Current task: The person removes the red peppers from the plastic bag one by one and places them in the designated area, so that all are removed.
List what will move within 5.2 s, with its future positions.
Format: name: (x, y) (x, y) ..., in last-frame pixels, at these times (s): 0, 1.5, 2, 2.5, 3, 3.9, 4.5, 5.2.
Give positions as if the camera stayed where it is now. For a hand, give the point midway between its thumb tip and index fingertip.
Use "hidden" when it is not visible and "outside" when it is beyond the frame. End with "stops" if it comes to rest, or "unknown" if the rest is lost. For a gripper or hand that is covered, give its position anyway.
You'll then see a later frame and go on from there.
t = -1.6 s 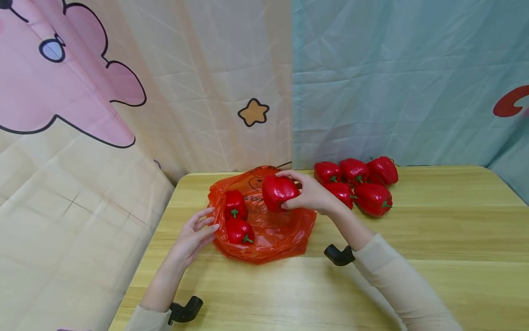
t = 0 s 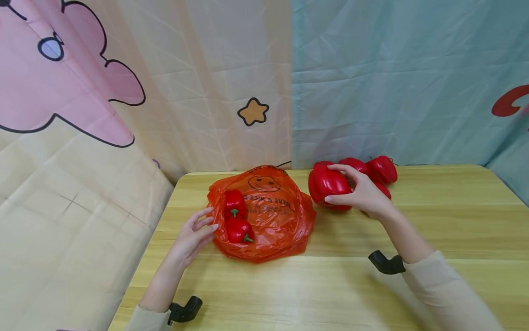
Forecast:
red bell pepper: (329, 186) (393, 188) (407, 192) (419, 200) (419, 205) (412, 198) (408, 196) (407, 196)
right hand: (327, 182) (392, 183) (406, 188) (417, 196) (416, 200) (411, 193) (407, 191) (411, 180)

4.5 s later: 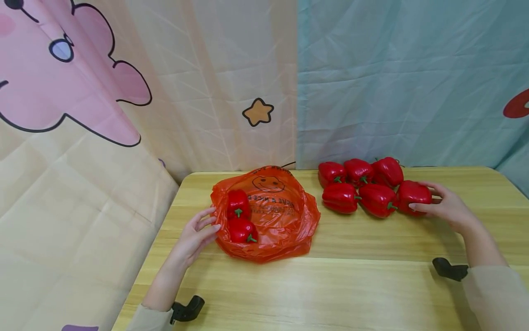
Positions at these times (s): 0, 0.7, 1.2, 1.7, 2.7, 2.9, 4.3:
right hand: (413, 193) (418, 181) (400, 172) (347, 169) (265, 184) (256, 185) (239, 194)

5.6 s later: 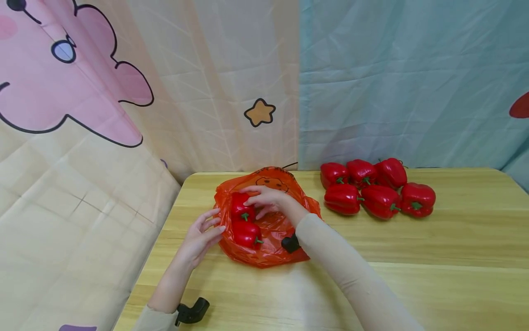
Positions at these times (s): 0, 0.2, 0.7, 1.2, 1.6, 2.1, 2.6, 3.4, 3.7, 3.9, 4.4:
red bell pepper: (242, 207) (243, 208) (243, 209) (243, 208) (245, 208) (256, 204) (264, 202) (275, 200) (283, 202) (288, 201) (304, 203)
right hand: (239, 198) (240, 199) (236, 203) (239, 205) (246, 203) (254, 200) (262, 198) (276, 198) (284, 198) (290, 199) (307, 202)

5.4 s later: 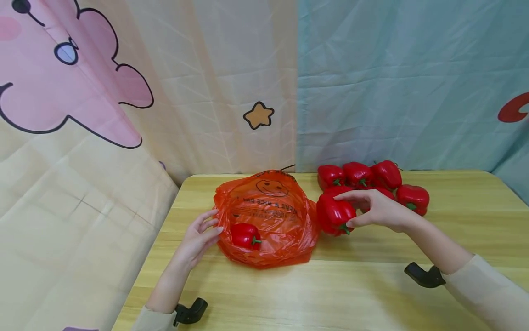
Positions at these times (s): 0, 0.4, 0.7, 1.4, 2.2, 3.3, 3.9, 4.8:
red bell pepper: (336, 213) (345, 221) (348, 227) (350, 233) (349, 231) (350, 224) stops
right hand: (340, 213) (350, 219) (353, 226) (353, 232) (356, 226) (316, 197) (279, 199) (249, 212)

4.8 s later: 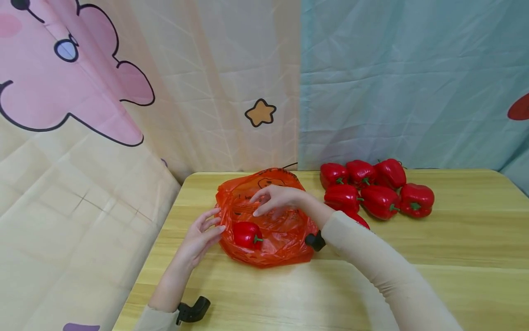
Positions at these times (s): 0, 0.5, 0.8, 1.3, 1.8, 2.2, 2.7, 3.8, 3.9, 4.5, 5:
red bell pepper: (247, 234) (247, 234) (247, 234) (246, 235) (247, 236) (247, 236) (251, 232) (258, 208) (259, 206) (271, 197) (285, 192)
right hand: (251, 211) (242, 220) (239, 225) (240, 227) (239, 229) (241, 229) (247, 221) (258, 198) (260, 196) (274, 187) (290, 183)

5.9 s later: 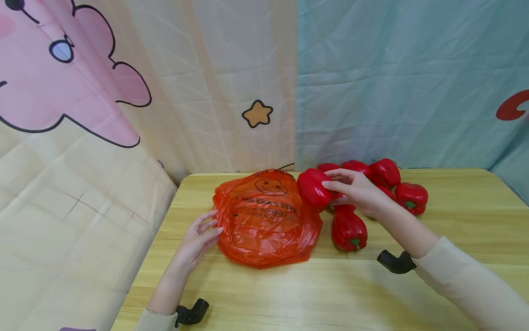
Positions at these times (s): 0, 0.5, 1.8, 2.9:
red bell pepper: (317, 188) (335, 193) (374, 212) hidden
right hand: (322, 180) (341, 184) (386, 205) unknown

